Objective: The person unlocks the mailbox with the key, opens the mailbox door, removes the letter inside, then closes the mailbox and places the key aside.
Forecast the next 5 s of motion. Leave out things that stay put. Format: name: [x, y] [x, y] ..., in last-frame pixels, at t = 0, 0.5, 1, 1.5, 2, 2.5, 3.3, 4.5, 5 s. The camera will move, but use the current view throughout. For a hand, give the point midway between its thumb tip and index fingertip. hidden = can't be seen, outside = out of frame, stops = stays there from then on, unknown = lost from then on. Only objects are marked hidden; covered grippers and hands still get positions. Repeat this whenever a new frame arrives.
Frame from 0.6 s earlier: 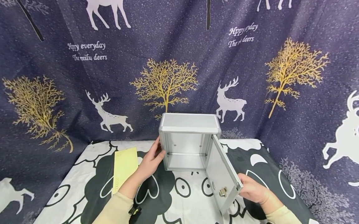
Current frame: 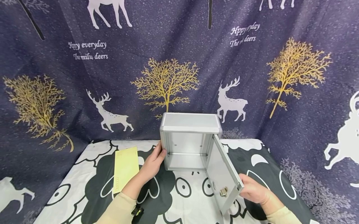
grey mailbox door with red characters: hidden [219, 176] [212, 177] [205, 173] [200, 170] [196, 165] [190, 158] [189, 152] [190, 150]
bunch of black-headed keys: hidden hidden [218, 199] [206, 196] [198, 194] [188, 188] [178, 173] [175, 163] [175, 161]

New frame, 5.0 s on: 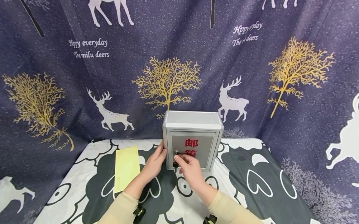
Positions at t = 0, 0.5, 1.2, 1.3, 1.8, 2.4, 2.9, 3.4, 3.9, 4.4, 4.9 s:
bunch of black-headed keys: [176, 161] [176, 160] [176, 160] [176, 160] [177, 157] [178, 156] [177, 156] [178, 156] [178, 159] [177, 164] [176, 175]
right hand: [174, 157] [174, 156] [173, 157] [173, 157] [174, 158] [174, 159] [174, 159] [175, 159] [175, 162] [173, 167] [173, 173]

